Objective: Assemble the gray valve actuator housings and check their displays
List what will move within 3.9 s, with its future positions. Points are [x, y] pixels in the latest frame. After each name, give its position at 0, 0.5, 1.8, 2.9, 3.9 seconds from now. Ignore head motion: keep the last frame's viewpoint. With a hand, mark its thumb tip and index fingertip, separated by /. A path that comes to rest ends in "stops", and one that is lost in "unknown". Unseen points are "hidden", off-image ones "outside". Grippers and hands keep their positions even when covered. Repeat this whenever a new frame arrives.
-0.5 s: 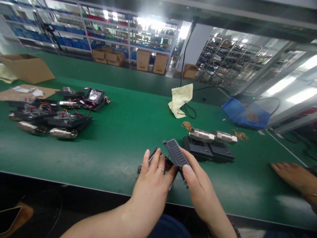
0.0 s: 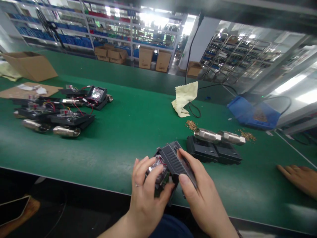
gray valve actuator housing: [168, 169] [167, 174] [166, 172] [160, 179] [161, 205]
left hand: [163, 178]/[160, 168] [137, 167]/[136, 159] [138, 158]/[134, 144] [142, 167]/[152, 158] [151, 230]/[150, 197]
right hand: [178, 173]/[178, 151] [181, 180]/[179, 155] [187, 183]/[181, 156] [167, 194]/[161, 165] [171, 237]/[159, 194]

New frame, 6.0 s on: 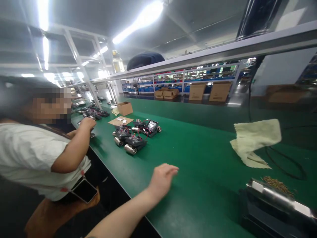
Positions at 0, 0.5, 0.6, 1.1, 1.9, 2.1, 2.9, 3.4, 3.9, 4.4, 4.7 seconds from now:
gray valve actuator housing: [135, 144] [147, 164] [150, 169] [174, 209] outside [219, 229] [223, 228] [230, 232] [230, 225] [228, 213] [228, 211]

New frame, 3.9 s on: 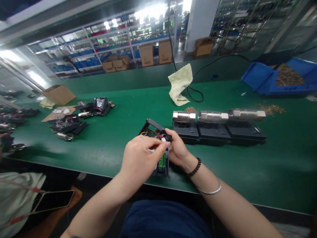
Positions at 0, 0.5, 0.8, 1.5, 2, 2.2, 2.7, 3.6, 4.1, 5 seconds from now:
gray valve actuator housing: [158, 149] [157, 142] [158, 141] [157, 139] [155, 141] [155, 141] [156, 142] [153, 148] [153, 151] [148, 155]
left hand: [165, 143]/[164, 147] [165, 155]/[164, 156] [167, 156]/[167, 155] [162, 152]/[165, 156] [162, 161]/[169, 157] [161, 159]/[168, 159] [159, 153]/[143, 135] [158, 155]/[145, 141] [162, 155]/[164, 142] [151, 167]/[141, 152]
right hand: [163, 129]/[156, 134] [163, 130]/[157, 131] [164, 128]/[157, 131] [165, 128]/[157, 129] [165, 129]/[156, 131] [166, 129]/[157, 130] [166, 130]/[159, 130] [175, 161]/[176, 137] [161, 166]/[165, 142] [164, 170]/[156, 149]

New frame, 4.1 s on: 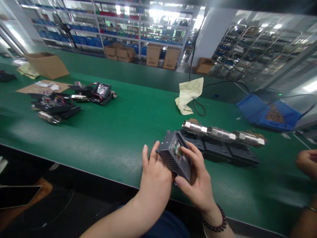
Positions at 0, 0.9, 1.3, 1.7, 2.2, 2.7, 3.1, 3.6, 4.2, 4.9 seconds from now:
gray valve actuator housing: [174, 159] [167, 163] [165, 170] [167, 173] [167, 173] [162, 172] [161, 171] [165, 171] [167, 171] [164, 173]
left hand: [172, 162]/[177, 149] [156, 173]/[149, 155] [142, 165]/[146, 151] [155, 165]/[169, 143] [169, 164]/[172, 149] [138, 180]/[155, 143] [151, 189]/[152, 142] [155, 165]/[164, 147] [167, 175]/[174, 149] [159, 163]/[165, 142]
right hand: [175, 176]/[180, 150] [172, 179]/[171, 156] [172, 191]/[169, 166] [173, 197]/[180, 169] [171, 196]/[174, 169] [171, 191]/[165, 165] [172, 188]/[164, 164] [172, 191]/[173, 167] [173, 194]/[184, 163] [172, 192]/[173, 163]

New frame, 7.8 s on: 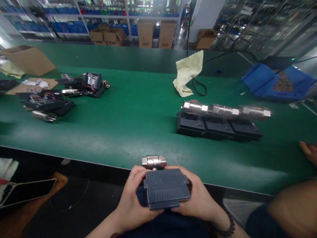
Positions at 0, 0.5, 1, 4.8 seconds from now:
gray valve actuator housing: [165, 185] [167, 187] [157, 173] [166, 108]
gray valve actuator housing: [48, 106] [48, 106] [48, 106] [146, 156]
left hand: [159, 203]/[155, 176] [163, 207]/[155, 179] [149, 186]/[148, 162] [144, 161]/[142, 146]
right hand: [168, 208]/[164, 172] [171, 216]/[165, 170] [163, 204]/[158, 161] [179, 138]/[166, 136]

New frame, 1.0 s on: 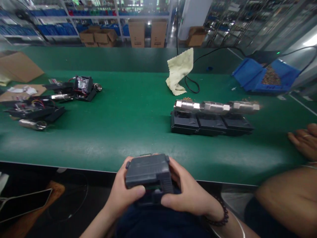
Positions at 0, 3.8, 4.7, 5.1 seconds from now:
gray valve actuator housing: [150, 177] [159, 109] stops
gray valve actuator housing: [35, 114] [138, 161] [151, 145] [150, 150]
left hand: [144, 190]/[144, 165] [139, 164]/[137, 149] [126, 126]/[138, 127] [159, 130]/[163, 127]
right hand: [159, 208]/[153, 163] [172, 139]/[159, 137] [166, 117]/[153, 119] [167, 117]/[154, 119]

